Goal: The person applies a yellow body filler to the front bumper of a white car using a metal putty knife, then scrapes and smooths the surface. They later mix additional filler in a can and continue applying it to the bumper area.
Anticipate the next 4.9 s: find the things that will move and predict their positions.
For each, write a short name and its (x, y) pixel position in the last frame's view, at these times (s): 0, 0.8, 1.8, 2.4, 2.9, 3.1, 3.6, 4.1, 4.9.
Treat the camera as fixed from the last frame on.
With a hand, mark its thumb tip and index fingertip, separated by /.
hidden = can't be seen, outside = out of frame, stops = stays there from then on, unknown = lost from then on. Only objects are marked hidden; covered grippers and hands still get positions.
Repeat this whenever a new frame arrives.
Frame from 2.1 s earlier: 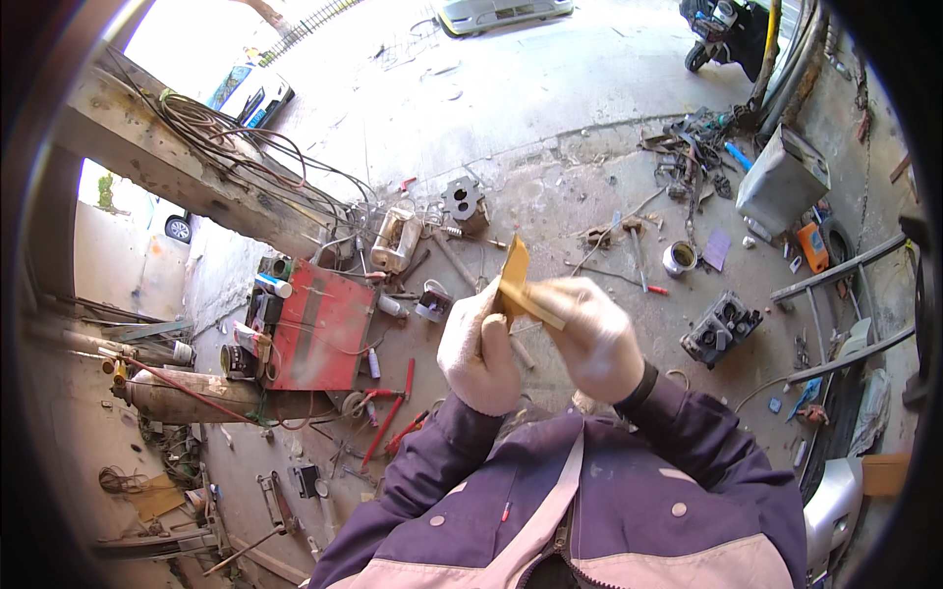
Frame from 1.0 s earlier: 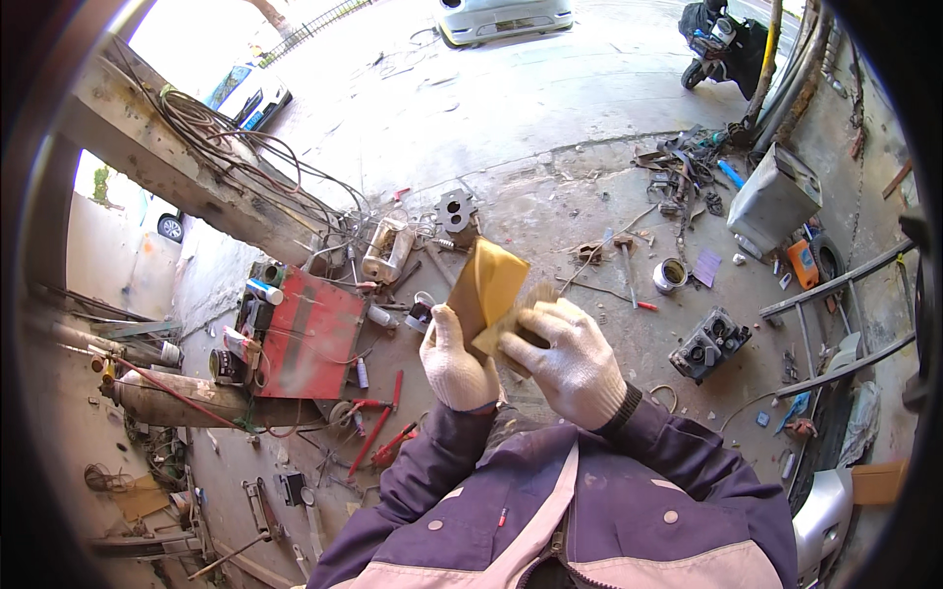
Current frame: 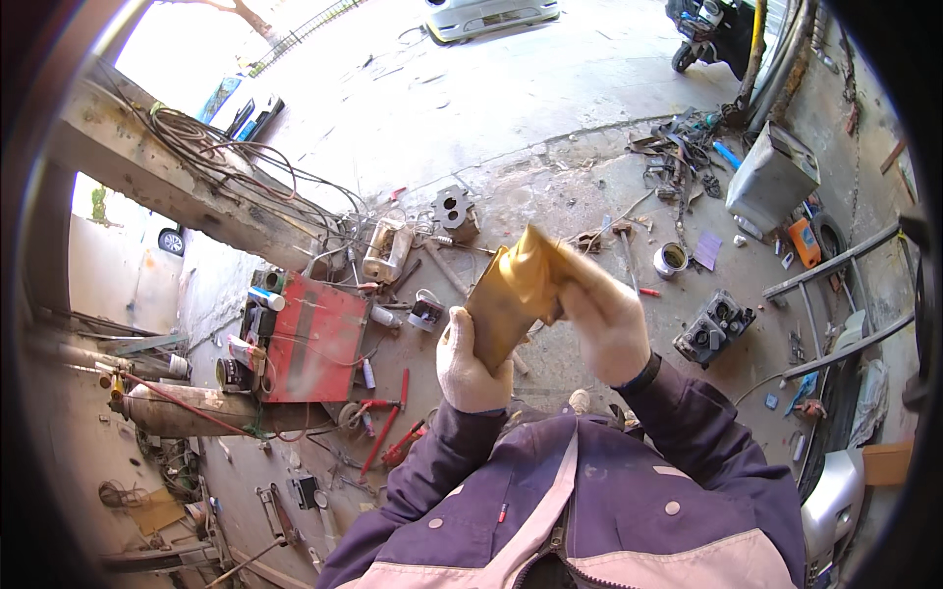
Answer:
rectangular metal putty scraper: (501, 309) (494, 297) (493, 309) (474, 277) (478, 275) (480, 287) (435, 256) (409, 227) (454, 140)
wide metal putty spreader: (544, 274) (565, 274) (537, 282) (528, 290) (513, 322) (561, 209) (454, 216) (436, 211) (487, 109)
left hand: (458, 316)/(483, 302) (456, 320)/(471, 295) (472, 316)/(480, 300) (434, 296)/(457, 279) (448, 300)/(459, 277) (433, 295)/(465, 283) (396, 265)/(421, 252) (386, 249)/(401, 230) (416, 146)/(440, 139)
right hand: (568, 291)/(555, 251) (581, 282)/(565, 262) (562, 288)/(551, 248) (553, 313)/(537, 288) (539, 322)/(513, 304) (573, 237)/(558, 208) (481, 246)/(457, 216) (452, 231)/(435, 204) (499, 116)/(485, 96)

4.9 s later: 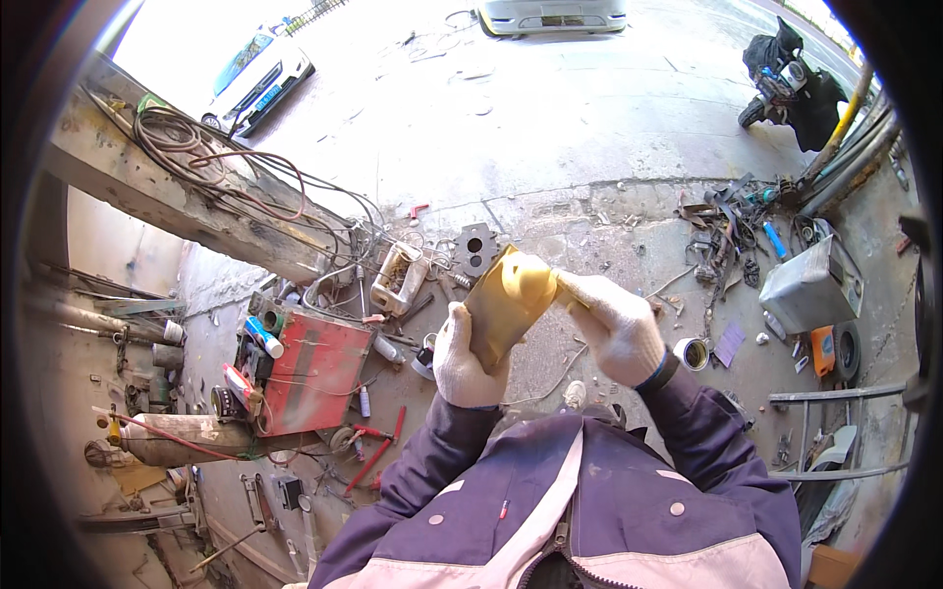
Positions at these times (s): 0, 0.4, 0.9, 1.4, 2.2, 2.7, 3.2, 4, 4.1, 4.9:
rectangular metal putty scraper: (502, 306) (546, 216) (574, 128) (516, 57) (556, 24) (590, 25) outside outside outside outside
wide metal putty spreader: (561, 292) (573, 239) (608, 129) (523, 93) (586, 27) (628, 8) outside outside outside outside
left hand: (450, 308)/(484, 294) (495, 223)/(528, 217) (546, 140)/(562, 126) (495, 59)/(505, 60) (532, 14)/(550, 22) (575, 14)/(585, 24) outside outside outside outside
right hand: (575, 305)/(563, 271) (585, 280)/(565, 248) (619, 127)/(609, 121) (538, 103)/(521, 84) (592, 27)/(584, 24) (638, 4)/(628, 5) outside outside outside outside

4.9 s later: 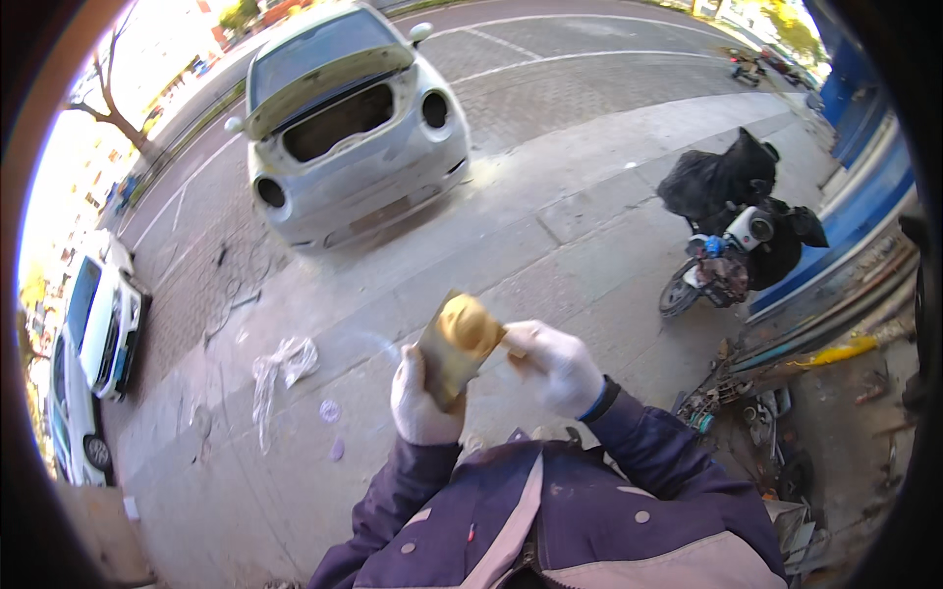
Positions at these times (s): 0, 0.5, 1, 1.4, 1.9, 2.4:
rectangular metal putty scraper: (454, 349) (438, 313) (475, 311) (485, 333) (478, 331) (487, 321)
wide metal putty spreader: (507, 339) (471, 358) (485, 359) (565, 276) (516, 316) (509, 330)
left hand: (401, 348)/(434, 334) (395, 325)/(426, 306) (439, 332)/(456, 302) (431, 329)/(463, 325) (433, 326)/(468, 319) (466, 350)/(469, 321)
right hand: (516, 351)/(499, 318) (491, 377)/(472, 355) (503, 371)/(484, 349) (566, 301)/(561, 266) (529, 344)/(509, 317) (524, 347)/(512, 323)

